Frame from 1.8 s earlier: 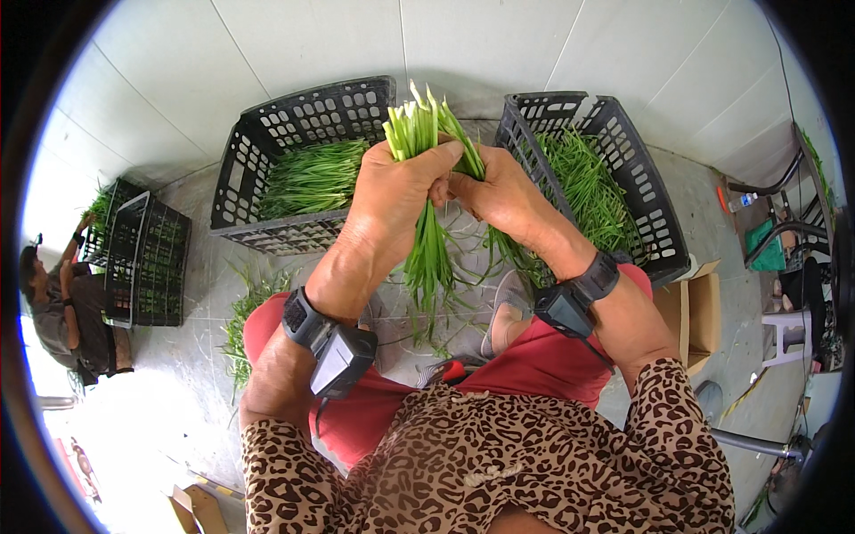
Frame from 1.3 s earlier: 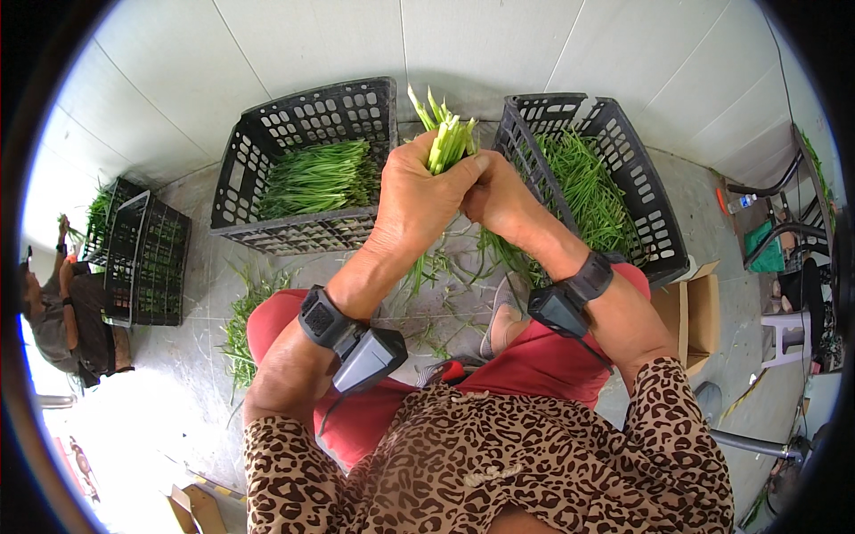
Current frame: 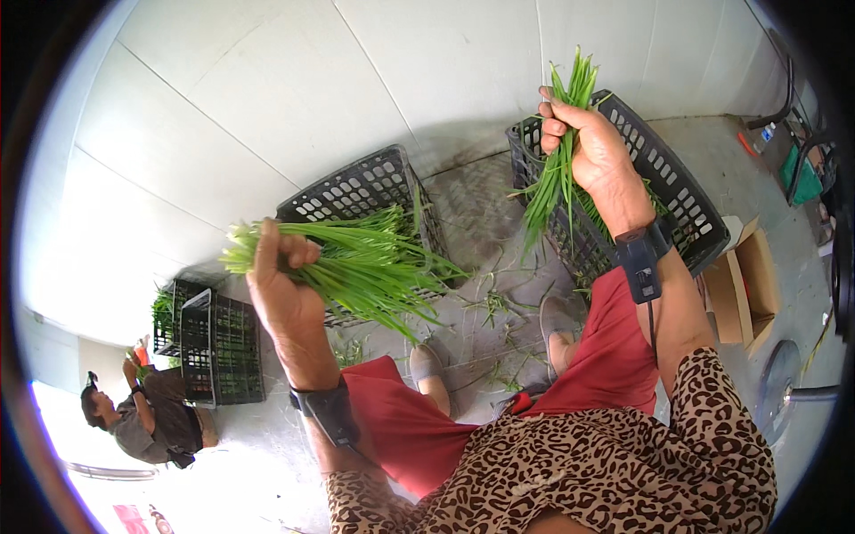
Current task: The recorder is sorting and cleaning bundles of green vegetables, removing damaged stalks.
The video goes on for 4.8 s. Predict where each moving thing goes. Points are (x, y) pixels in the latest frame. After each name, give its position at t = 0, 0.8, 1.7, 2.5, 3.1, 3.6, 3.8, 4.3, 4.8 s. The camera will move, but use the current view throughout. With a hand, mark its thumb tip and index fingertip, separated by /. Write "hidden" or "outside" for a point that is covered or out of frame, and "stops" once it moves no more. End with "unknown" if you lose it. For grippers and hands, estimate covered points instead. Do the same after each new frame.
thick bunch of trimmed chives: (334, 264) (428, 251) (431, 234) (422, 272) (431, 263) (411, 256) (393, 256) (424, 268) (425, 258)
loose bunch of uneven chives: (561, 150) (487, 214) (511, 196) (481, 222) (498, 214) (502, 207) (509, 199) (518, 179) (510, 199)
left hand: (264, 222)/(273, 233) (405, 197)/(402, 209) (421, 174)/(423, 171) (422, 224)/(421, 223) (435, 213)/(433, 213) (393, 197)/(393, 196) (363, 197)/(365, 197) (445, 215)/(439, 223) (439, 202)/(440, 200)
right hand: (553, 101)/(541, 97) (444, 196)/(445, 209) (476, 183)/(476, 185) (454, 229)/(451, 222) (467, 213)/(469, 206) (470, 213)/(475, 204) (478, 206)/(481, 200) (490, 182)/(490, 179) (480, 204)/(477, 192)

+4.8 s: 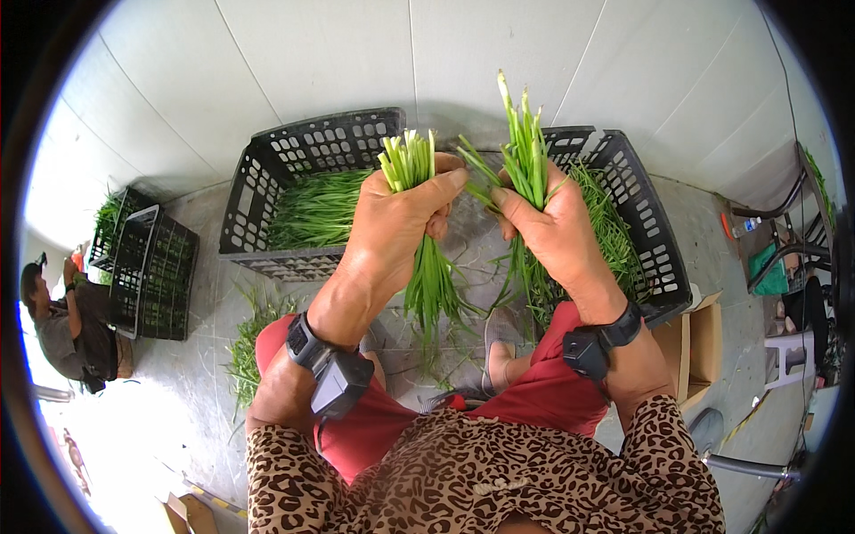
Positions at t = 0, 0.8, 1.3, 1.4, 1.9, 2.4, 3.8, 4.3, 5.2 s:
thick bunch of trimmed chives: (422, 230) (423, 230) (413, 227) (411, 227) (401, 234) (400, 247) (430, 236) (440, 236) (392, 219)
loose bunch of uneven chives: (529, 198) (527, 198) (538, 194) (540, 194) (541, 193) (553, 185) (539, 193) (520, 203) (525, 204)
left hand: (459, 175)/(459, 173) (461, 181)/(454, 191) (453, 184)/(446, 190) (453, 190)/(449, 187) (431, 192)/(431, 181) (453, 214)/(440, 213) (461, 176)/(458, 178) (463, 174)/(460, 181) (373, 133)/(391, 135)
right hand: (497, 193)/(497, 179) (493, 198)/(494, 185) (501, 191)/(501, 186) (505, 189)/(506, 185) (507, 193)/(507, 186) (522, 176)/(522, 177) (511, 182)/(508, 181) (482, 210)/(479, 198) (489, 204)/(494, 204)

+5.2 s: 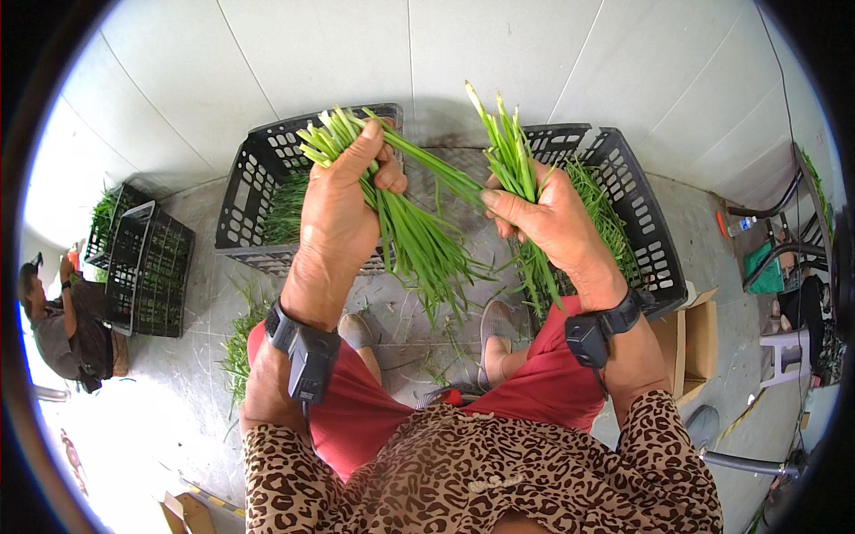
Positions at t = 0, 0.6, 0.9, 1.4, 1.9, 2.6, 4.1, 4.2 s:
thick bunch of trimmed chives: (390, 211) (387, 213) (354, 200) (338, 195) (340, 198) (430, 225) (420, 219) (422, 219)
loose bunch of uneven chives: (522, 198) (518, 198) (535, 184) (597, 159) (613, 167) (560, 176) (556, 173) (554, 173)
left hand: (371, 126)/(389, 128) (357, 124)/(368, 129) (306, 114)/(316, 119) (301, 121)/(314, 126) (311, 120)/(324, 131) (456, 160)/(453, 164) (447, 167)/(446, 152) (453, 172)/(452, 156)
right hand: (487, 197)/(491, 197) (482, 204)/(488, 206) (499, 188)/(504, 191) (577, 131)/(575, 136) (615, 118)/(610, 123) (543, 149)/(539, 155) (536, 156)/(528, 157) (527, 162)/(519, 161)

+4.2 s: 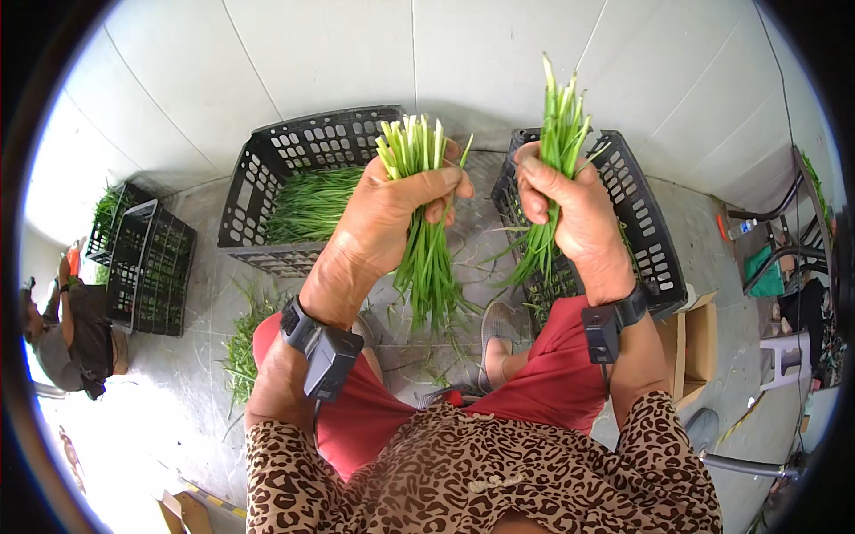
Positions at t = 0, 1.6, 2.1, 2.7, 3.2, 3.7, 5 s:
thick bunch of trimmed chives: (423, 218) (443, 247) stops
loose bunch of uneven chives: (554, 174) (523, 192) stops
left hand: (455, 171)/(454, 156) (483, 215)/(485, 208) (479, 208)/(479, 201) (476, 210)/(475, 204) (466, 194)/(464, 192) (470, 199)/(469, 199) (475, 205)/(473, 200)
right hand: (528, 162)/(520, 162) (487, 194)/(481, 189) (489, 193)/(485, 190) (488, 185)/(486, 189) (496, 177)/(499, 188) (490, 192)/(488, 182) (488, 194)/(484, 191)

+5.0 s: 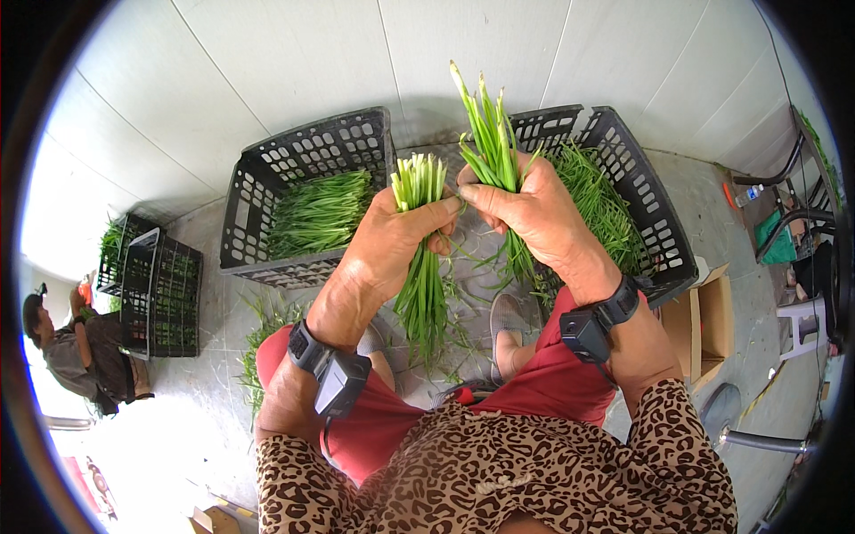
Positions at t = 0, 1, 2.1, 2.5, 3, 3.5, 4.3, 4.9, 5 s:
thick bunch of trimmed chives: (422, 248) (425, 252) (417, 251) (382, 246) (356, 239) (418, 243) (436, 242) (429, 254) (428, 256)
loose bunch of uneven chives: (502, 180) (503, 178) (529, 158) (558, 145) (558, 149) (499, 181) stops
left hand: (455, 203)/(454, 198) (455, 203)/(456, 198) (449, 201)/(447, 201) (405, 191)/(404, 189) (355, 172)/(356, 176) (431, 186)/(440, 192) (447, 184)/(461, 177) (460, 205)/(464, 208) (461, 209)/(467, 211)
right hand: (466, 190)/(463, 187) (467, 189)/(463, 186) (492, 156)/(493, 156) (524, 135)/(523, 135) (525, 137)/(525, 139) (461, 193)/(465, 197) (468, 182)/(469, 185) (468, 190)/(472, 189) (466, 190)/(469, 189)

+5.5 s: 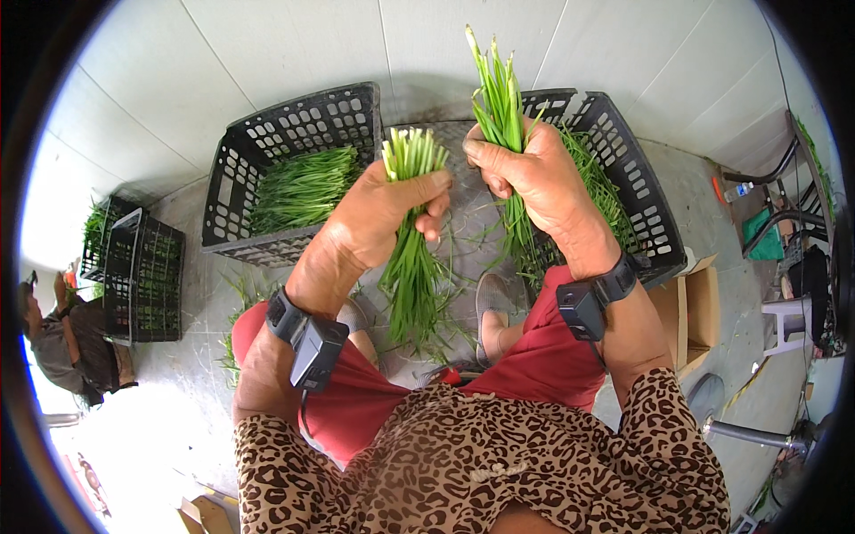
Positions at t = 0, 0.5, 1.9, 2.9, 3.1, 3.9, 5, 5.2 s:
thick bunch of trimmed chives: (413, 227) (353, 221) (290, 276) (304, 144) (294, 155) (331, 216) (396, 225) (398, 229)
loose bunch of uneven chives: (510, 150) (499, 174) (441, 317) hidden hidden (433, 236) (482, 171) (483, 170)
left hand: (445, 173)/(446, 184) (379, 140)/(387, 144) (335, 168)/(324, 220) (336, 162)/(332, 208) (330, 175)/(328, 221) (366, 147)/(367, 154) (433, 177)/(435, 182) (437, 181)/(437, 196)
right hand: (470, 147)/(471, 148) (454, 154)/(459, 159) (447, 322)/(448, 319) (454, 316)/(455, 311) (456, 320)/(456, 317) (412, 242)/(418, 239) (447, 179)/(444, 174) (451, 169)/(448, 168)

